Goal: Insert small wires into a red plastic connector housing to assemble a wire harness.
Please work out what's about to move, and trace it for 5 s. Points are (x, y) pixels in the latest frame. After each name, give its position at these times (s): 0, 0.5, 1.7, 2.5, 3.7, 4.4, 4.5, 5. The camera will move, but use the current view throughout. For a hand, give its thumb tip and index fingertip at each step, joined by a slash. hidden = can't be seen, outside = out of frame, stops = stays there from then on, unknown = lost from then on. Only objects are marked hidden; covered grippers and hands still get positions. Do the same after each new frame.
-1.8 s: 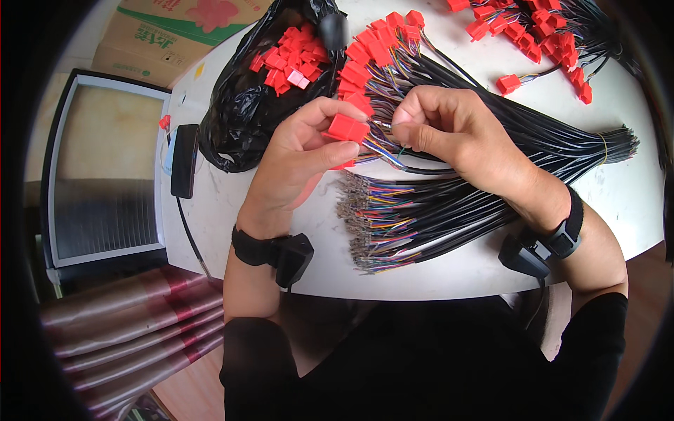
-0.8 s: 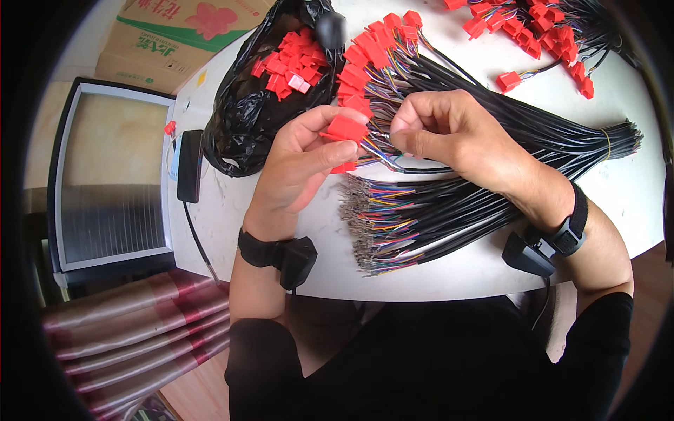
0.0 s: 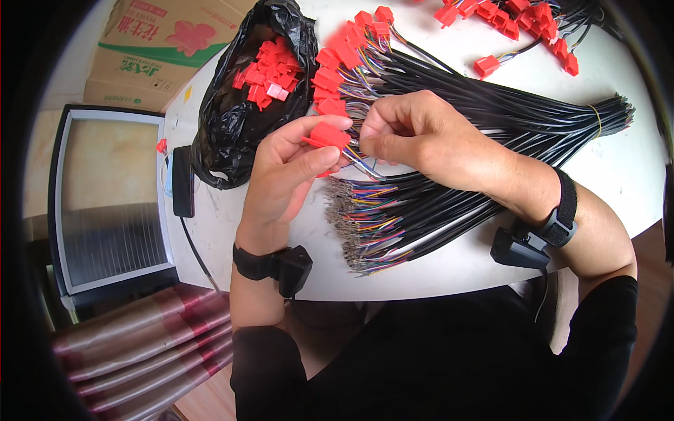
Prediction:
red plastic connector housing: (330, 137) (328, 128) (334, 131) (335, 121) (332, 108) stops
black cable with colored wires: (381, 177) (385, 166) (388, 173) (389, 158) (386, 122) hidden hidden hidden
black cable with colored wires: hidden hidden hidden hidden (409, 181) (393, 152) (391, 153) (397, 157)
left hand: (332, 149)/(341, 120) (331, 141)/(341, 114) (335, 144)/(347, 118) (337, 135)/(344, 110) (360, 154)/(366, 147) (368, 171)/(363, 161) (366, 170)/(363, 156) (363, 193)/(379, 139)
right hand: (368, 147)/(371, 154) (371, 141)/(374, 144) (370, 146)/(373, 152) (367, 117)/(366, 122) (430, 176)/(424, 169) (414, 119)/(408, 138) (408, 121)/(404, 136) (411, 160)/(413, 158)

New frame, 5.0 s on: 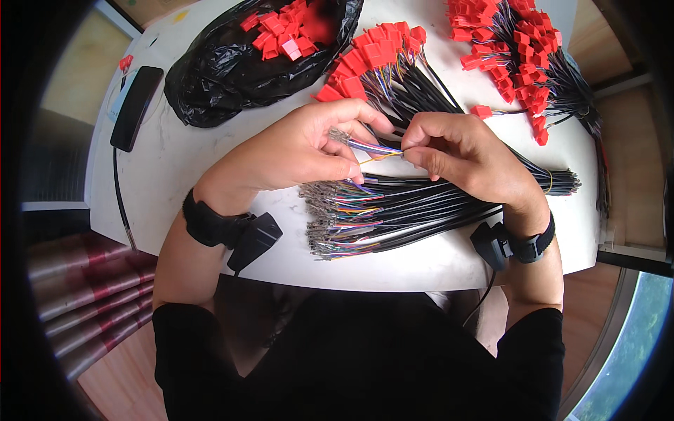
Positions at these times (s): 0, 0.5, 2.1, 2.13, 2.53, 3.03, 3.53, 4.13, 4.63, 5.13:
black cable with colored wires: (403, 153) (398, 147) (401, 136) (401, 136) (400, 136) (402, 129) (401, 131) (398, 139) stops
left hand: (363, 173)/(389, 131) (355, 150)/(381, 112) (360, 121)/(358, 112) (361, 119)/(359, 111) (352, 118)/(354, 111) (352, 127)/(365, 112) (350, 115)/(357, 99) (354, 130)/(361, 118) (358, 131)/(363, 122) (365, 135)/(364, 127)
right hand: (414, 159)/(414, 158) (408, 152)/(409, 148) (406, 146)/(411, 145) (406, 146)/(411, 144) (405, 145)/(413, 139) (406, 138)/(411, 137) (407, 134)/(409, 139) (406, 140)/(408, 143) (408, 135)/(405, 147) (406, 139)/(407, 149)

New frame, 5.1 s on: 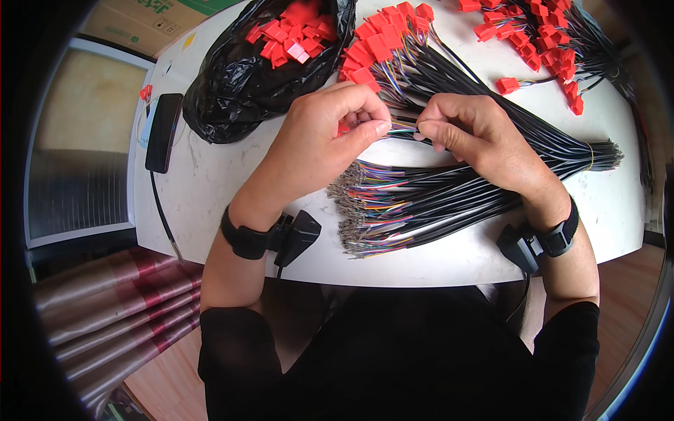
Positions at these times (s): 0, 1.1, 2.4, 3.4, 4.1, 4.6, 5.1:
black cable with colored wires: (417, 129) (416, 133) (406, 131) (418, 148) (413, 142) (418, 148) (415, 135)
left hand: (381, 130)/(380, 121) (388, 134)/(384, 125) (379, 126)/(379, 115) (375, 126)/(382, 114) (364, 108)/(358, 95) (369, 123)/(366, 122) (371, 120)/(366, 120)
right hand: (425, 128)/(429, 138) (422, 132)/(429, 141) (420, 130)/(411, 112) (408, 123)/(405, 130) (406, 124)/(403, 131) (412, 124)/(414, 129) (408, 132)/(414, 126)

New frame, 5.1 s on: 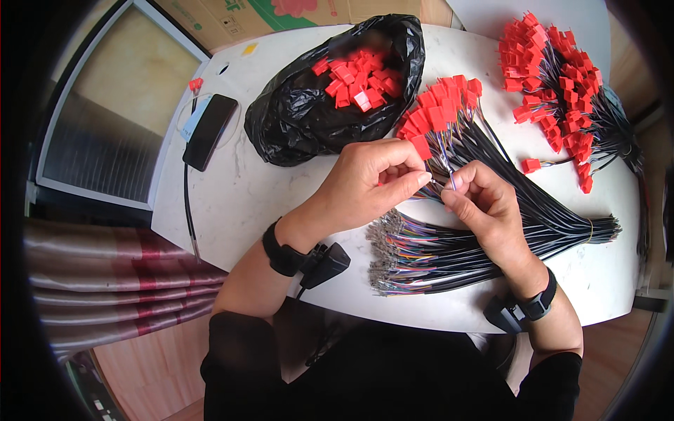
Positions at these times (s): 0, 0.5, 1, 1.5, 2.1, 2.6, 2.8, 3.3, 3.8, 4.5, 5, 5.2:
black cable with colored wires: (453, 200) (452, 196) (452, 195) (468, 190) (462, 197) (459, 198) (455, 200) (456, 204) stops
red plastic connector housing: (362, 101) (362, 101) (360, 100) (413, 134) (421, 149) (422, 152) (422, 158) (423, 163) (422, 165) (422, 172) (426, 177) (422, 172)
left hand: (420, 181)/(416, 179) (357, 102)/(349, 95) (369, 108)/(360, 91) (403, 139)/(402, 114) (413, 160)/(418, 135) (415, 162)/(421, 138) (415, 169)/(424, 146) (417, 172)/(428, 153) (417, 172)/(430, 156) (418, 183)/(430, 169) (426, 185)/(437, 172) (427, 182)/(436, 171)
right hand: (447, 196)/(453, 192) (446, 190)/(451, 193) (447, 187)/(450, 190) (464, 172)/(464, 177) (458, 184)/(460, 185) (454, 187)/(457, 187) (448, 189)/(453, 194) (447, 193)/(454, 198) (449, 192)/(458, 200) (445, 196)/(455, 206) (446, 196)/(454, 203) (442, 196)/(450, 203)

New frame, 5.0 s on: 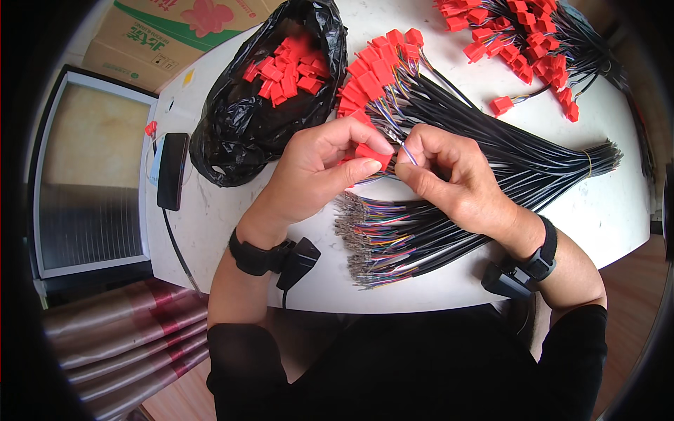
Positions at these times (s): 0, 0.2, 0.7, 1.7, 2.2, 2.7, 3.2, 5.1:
black cable with colored wires: (417, 179) (414, 179) (412, 181) (418, 187) (421, 182) (425, 178) (426, 180) (421, 194)
red plastic connector housing: (372, 157) (365, 153) (359, 152) (359, 148) (354, 144) (365, 143) (367, 141) (367, 153)
left hand: (375, 165)/(384, 146) (375, 161)/(383, 146) (379, 162)/(382, 148) (379, 154)/(382, 145) (377, 148)/(378, 143) (377, 158)/(380, 130) (369, 162)/(378, 131) (373, 162)/(381, 143)
right hand: (401, 170)/(414, 176) (398, 171)/(410, 176) (394, 168)/(397, 183) (403, 160)/(400, 173) (409, 152)/(404, 153) (416, 149)/(418, 150) (421, 146)/(428, 150) (413, 170)/(421, 170)

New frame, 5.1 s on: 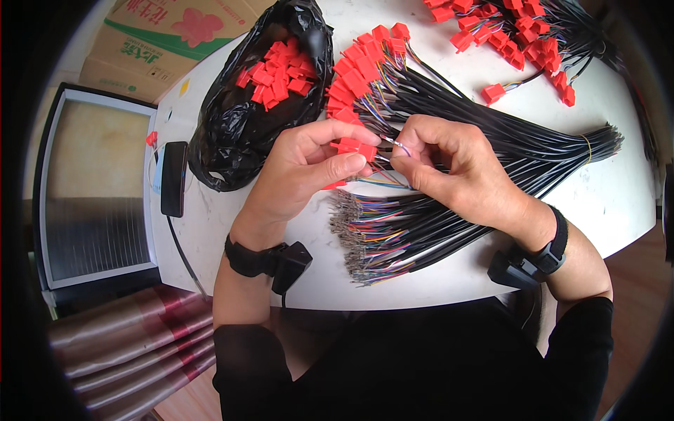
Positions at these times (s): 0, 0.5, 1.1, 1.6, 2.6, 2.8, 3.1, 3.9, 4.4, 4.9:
black cable with colored wires: (413, 188) (413, 190) (413, 191) (410, 191) (408, 181) (409, 176) (409, 174) (406, 175) (407, 181) (407, 184)
red plastic connector housing: (356, 151) (358, 153) (356, 154) (360, 155) (343, 146) (348, 141) (351, 138) (355, 138) (358, 142) (357, 146)
left hand: (362, 159)/(371, 140) (364, 166)/(373, 143) (363, 167)/(372, 145) (363, 172)/(374, 145) (369, 150)/(369, 149) (364, 151)/(370, 133) (356, 152)/(369, 124) (352, 144)/(366, 120) (362, 149)/(373, 124) (361, 149)/(374, 130)
right hand: (403, 165)/(412, 164) (403, 170)/(412, 170) (407, 169)/(415, 168) (397, 175)/(405, 175) (392, 163)/(398, 162) (401, 147)/(402, 149) (408, 143)/(409, 145) (407, 152)/(415, 155) (400, 159)/(407, 164) (406, 168)/(409, 166)

